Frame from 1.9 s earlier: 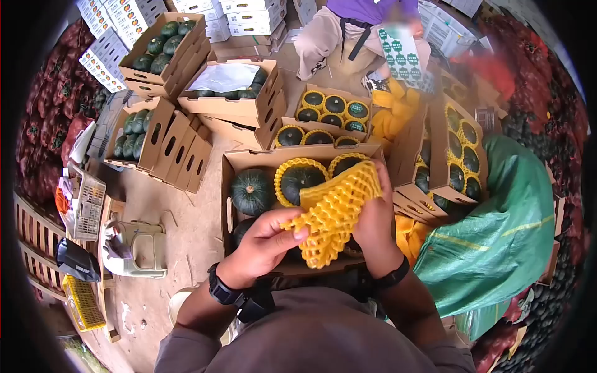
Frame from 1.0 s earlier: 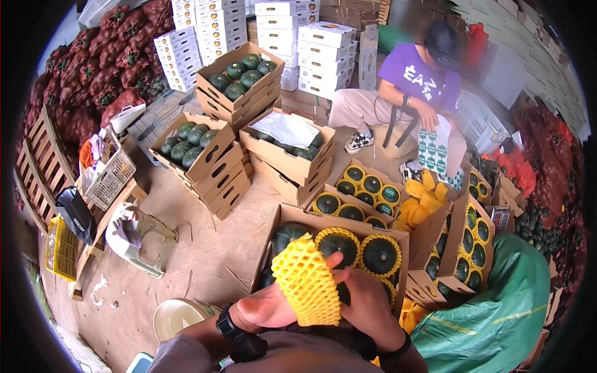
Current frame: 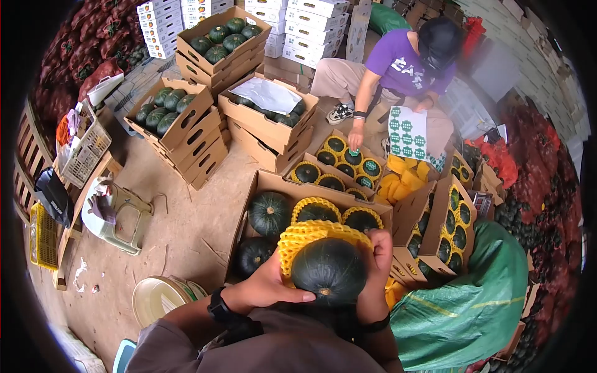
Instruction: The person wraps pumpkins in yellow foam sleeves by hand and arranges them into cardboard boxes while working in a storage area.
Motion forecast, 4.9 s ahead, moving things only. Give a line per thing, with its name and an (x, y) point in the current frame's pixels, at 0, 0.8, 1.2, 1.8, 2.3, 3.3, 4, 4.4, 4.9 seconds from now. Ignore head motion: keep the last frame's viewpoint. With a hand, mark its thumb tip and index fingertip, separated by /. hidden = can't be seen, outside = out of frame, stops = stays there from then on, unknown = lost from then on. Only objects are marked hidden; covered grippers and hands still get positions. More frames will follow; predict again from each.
yellow foam net sleeve: (322, 235) (312, 265) (318, 272) (302, 263) stops
dark green pumpkin: (328, 270) (318, 267) (329, 272) (306, 269) stops
yellow foam net sleeve: hidden hidden hidden hidden hidden (287, 259) (353, 265) (340, 274) (263, 276)
left hand: (313, 299)/(313, 236) (284, 252)/(309, 234) (286, 277)/(293, 245) (274, 280)/(284, 249) (285, 278)/(294, 254) (278, 258)/(285, 243) (345, 303)/(350, 256) (314, 286)/(323, 263) (170, 242)/(258, 251)
right hand: (359, 243)/(365, 242) (340, 272)/(344, 232) (323, 298)/(331, 250) (411, 270)/(411, 260) (361, 287)/(374, 281) (372, 267)/(376, 253) (340, 264)/(351, 258) (371, 289)/(345, 264) (273, 269)/(267, 273)

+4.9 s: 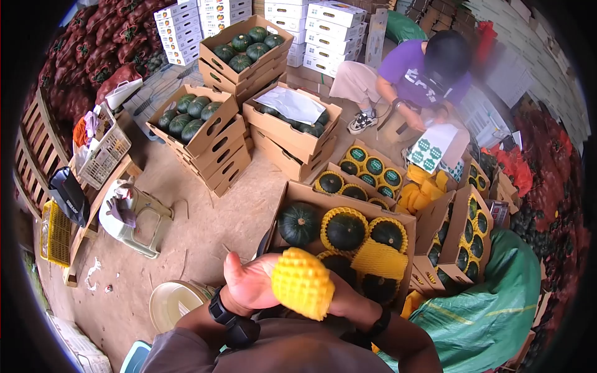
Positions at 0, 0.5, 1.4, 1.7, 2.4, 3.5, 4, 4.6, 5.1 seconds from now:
yellow foam net sleeve: (302, 283) (259, 241) (305, 238) (303, 251) (290, 219) (299, 218) stops
dark green pumpkin: (299, 223) (292, 214) (304, 247) (304, 253) (292, 219) (299, 219) stops
yellow foam net sleeve: (379, 260) (379, 260) (379, 260) (379, 260) (379, 260) (326, 273) (316, 294) (327, 268) (297, 286)
left hand: (207, 250)/(300, 259) (277, 268)/(262, 224) (308, 262)/(278, 214) (287, 254)/(282, 214) (262, 242)/(255, 244) (333, 279)/(339, 263) (333, 284)/(319, 273) (324, 288)/(328, 254) (279, 281)/(281, 260)
right hand: (307, 276)/(300, 280) (279, 233)/(296, 193) (326, 250)/(336, 219) (327, 247)/(323, 221) (287, 239)/(285, 203) (353, 276)/(363, 270) (331, 290)/(330, 275) (378, 266)/(351, 250) (327, 280)/(320, 275)

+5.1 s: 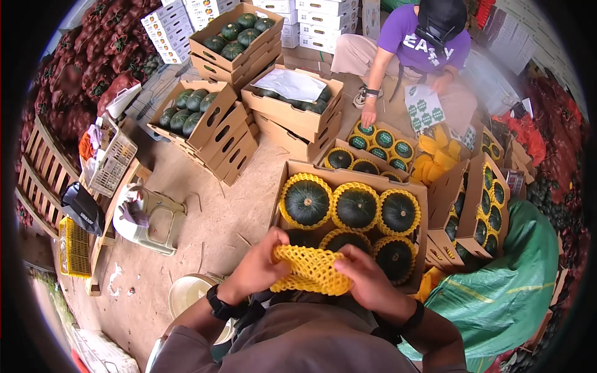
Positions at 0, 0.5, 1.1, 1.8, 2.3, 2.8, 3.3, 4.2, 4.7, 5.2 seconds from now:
yellow foam net sleeve: (311, 269) (308, 261) (327, 249) (316, 245) (324, 240) (309, 254) (284, 248) (332, 172) stops
dark green pumpkin: (300, 242) (309, 270) (329, 250) (323, 251) (325, 242) (322, 256) (287, 249) (333, 171) stops
cardboard box of pumpkins: (347, 228) (347, 228) (347, 228) (347, 228) (347, 228) (347, 228) (345, 227) (372, 165) (366, 178) (366, 178)
cream plastic bucket: (194, 297) (194, 297) (194, 297) (194, 297) (194, 297) (194, 297) (194, 297) (194, 297) (194, 297) (195, 317)
left hand: (287, 266)/(287, 244) (308, 251)/(313, 231) (315, 225)/(307, 195) (298, 230)/(313, 216) (318, 251)/(301, 210) (287, 259)/(297, 222) (263, 271)/(258, 271) (305, 141)/(308, 148) (202, 225)/(207, 222) (217, 331)/(231, 327)
right hand: (336, 263)/(329, 257) (337, 259)/(332, 232) (348, 245)/(351, 216) (331, 267)/(338, 212) (334, 250)/(348, 211) (303, 286)/(311, 221) (282, 269)/(274, 235) (433, 201)/(428, 186) (446, 200)/(452, 183) (438, 196)/(437, 187)

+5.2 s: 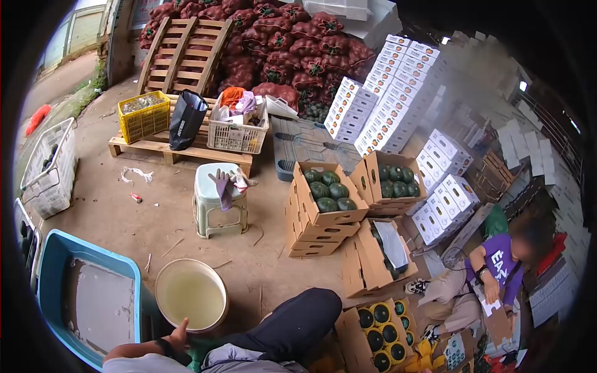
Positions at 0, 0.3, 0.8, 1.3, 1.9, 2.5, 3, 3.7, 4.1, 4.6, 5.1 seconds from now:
cream plastic bucket: (191, 296) (189, 294) (187, 269) (183, 237) (287, 282) (287, 282) (287, 282) (287, 282) hidden hidden hidden
stack of cardboard pumpkin boxes: (323, 205) (323, 205) (323, 205) (323, 205) (323, 205) (323, 205) (323, 205) (323, 205) (314, 207) (306, 209) (304, 239)
left hand: (183, 317)/(190, 324) (180, 316)/(184, 316) (176, 294)/(182, 291) (159, 248)/(166, 253) (321, 299)/(320, 285) (355, 290)/(361, 277) (295, 247)/(298, 228) (292, 240)/(302, 233) (289, 223)/(293, 218) (296, 225)/(298, 220) (275, 234)/(279, 227)
right hand: (424, 366)/(426, 363) (382, 346)/(382, 342) (409, 365)/(409, 362) outside outside outside outside (342, 275)/(338, 279) (312, 247)/(311, 249) (304, 254)/(304, 257) (304, 291)/(302, 289)

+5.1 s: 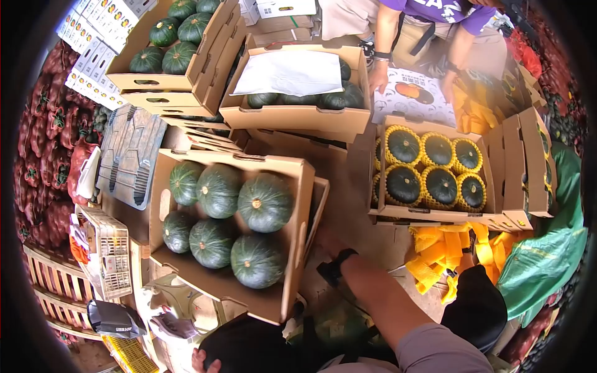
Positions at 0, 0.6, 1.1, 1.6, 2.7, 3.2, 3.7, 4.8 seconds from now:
stack of cardboard pumpkin boxes: (233, 228) (304, 238) stops
yellow foam net sleeve: hidden hidden hidden (471, 244) (213, 342) (295, 308) (318, 300) (286, 360)
yellow foam net sleeve: hidden hidden hidden (484, 216) (227, 245) stops
left hand: outside/(214, 359) (205, 324)/(192, 305) (179, 283)/(171, 270) (194, 319)/(182, 305) (200, 337)/(208, 324) (286, 301)/(266, 293) (311, 294)/(276, 283) (271, 345)/(278, 337)
right hand: (313, 230)/(309, 228) (401, 243)/(404, 238) (423, 242)/(437, 242) (474, 238)/(469, 228) outside/(426, 355) (321, 299)/(306, 272) (338, 302)/(327, 286) (342, 333)/(315, 317)

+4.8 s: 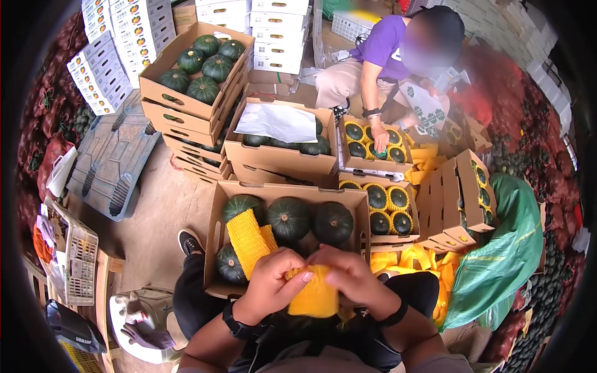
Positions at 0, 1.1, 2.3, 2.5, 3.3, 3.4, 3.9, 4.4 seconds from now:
stack of cardboard pumpkin boxes: (287, 238) (287, 238) (293, 241) (288, 246) (284, 252) stops
dark green pumpkin: (333, 223) (287, 245) (241, 226) (231, 228) (318, 259) (330, 226) (330, 229) (336, 241)
yellow foam net sleeve: (313, 291) (312, 286) (241, 231) (229, 233) (306, 261) (318, 227) (325, 229) (336, 237)
yellow foam net sleeve: (246, 241) (246, 241) (246, 241) (246, 241) (246, 241) (238, 232) (272, 234) (277, 278)
yellow foam net sleeve: (268, 239) (268, 239) (268, 239) (268, 239) (268, 239) (270, 242) (284, 264) (322, 250)
left hand: (307, 272)/(304, 276) (254, 262)/(291, 231) (221, 234)/(225, 211) (210, 236)/(216, 214) (275, 256)/(284, 235) (288, 258)/(274, 230) (276, 275)/(275, 248) (276, 275)/(271, 270)
right hand: (350, 251)/(328, 255) (324, 238)/(299, 235) (332, 221)/(334, 217) (321, 236)/(324, 236) (304, 279)/(312, 223) (317, 246)/(327, 203) (314, 246)/(323, 211) (302, 269)/(291, 261)

